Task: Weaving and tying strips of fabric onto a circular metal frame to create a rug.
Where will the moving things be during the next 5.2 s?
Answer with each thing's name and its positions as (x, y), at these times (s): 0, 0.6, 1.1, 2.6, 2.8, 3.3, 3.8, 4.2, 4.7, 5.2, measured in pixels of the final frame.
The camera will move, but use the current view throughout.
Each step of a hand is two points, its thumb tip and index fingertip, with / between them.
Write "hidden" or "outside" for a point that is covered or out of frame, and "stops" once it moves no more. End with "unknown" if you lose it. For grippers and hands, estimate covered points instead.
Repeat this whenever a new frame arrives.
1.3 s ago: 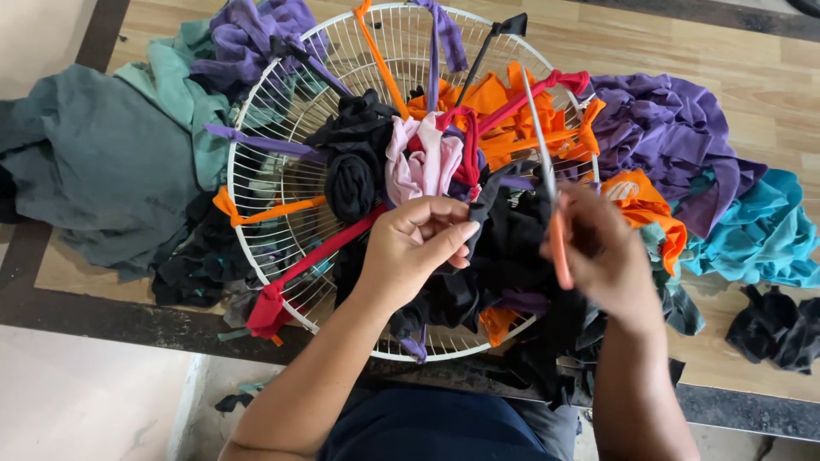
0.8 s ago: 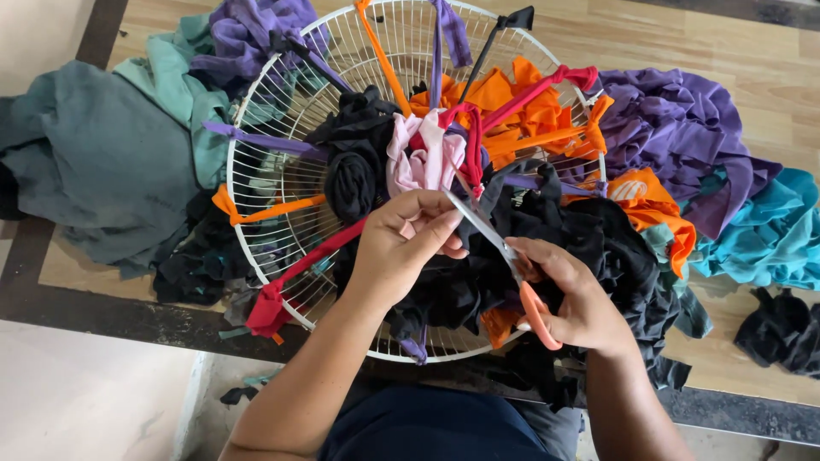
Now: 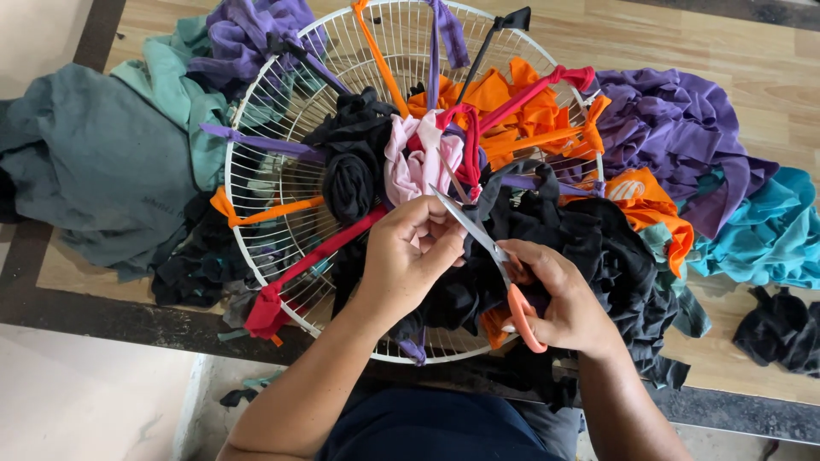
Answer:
orange-handled scissors: (497, 256) (495, 255) (494, 256) (508, 166) (507, 166) (550, 150) (510, 174) stops
narrow black fabric strip: (474, 218) (473, 218) (472, 221) (351, 199) (364, 190) (448, 220) (469, 225) hidden hidden hidden
wide black fabric piece: hidden hidden hidden hidden hidden hidden (566, 256) (570, 265) (519, 254) (516, 244)
left hand: (464, 233)/(465, 221) (462, 238)/(464, 224) (464, 241)/(463, 235) (328, 186)/(312, 173) (355, 196)/(360, 197) (429, 227)/(443, 220) (443, 239)/(458, 233) (486, 251)/(494, 243) (463, 224)/(464, 212) (464, 243)/(427, 237)
right hand: (505, 317)/(507, 247) (497, 316)/(503, 248) (496, 319)/(503, 251) (532, 206)/(531, 186) (541, 207)/(539, 175) (581, 189)/(587, 168) (592, 271)/(582, 260) (602, 255)/(588, 239) (564, 237)/(568, 216) (614, 218)/(590, 212)

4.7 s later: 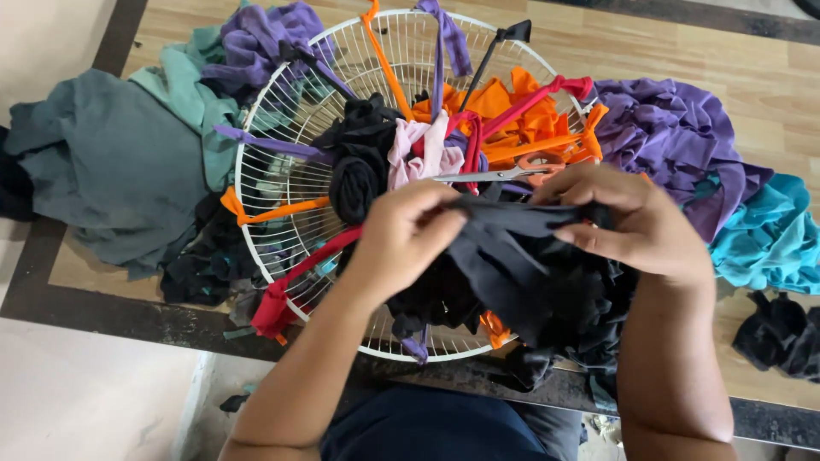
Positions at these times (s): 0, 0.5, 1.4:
wide black fabric piece: (519, 254) (516, 243) (467, 241)
left hand: (464, 224)/(465, 213) (465, 242)/(430, 236) (479, 250)/(461, 200)
right hand: (562, 237)/(566, 217) (610, 218)/(587, 212) (499, 216)/(493, 201)

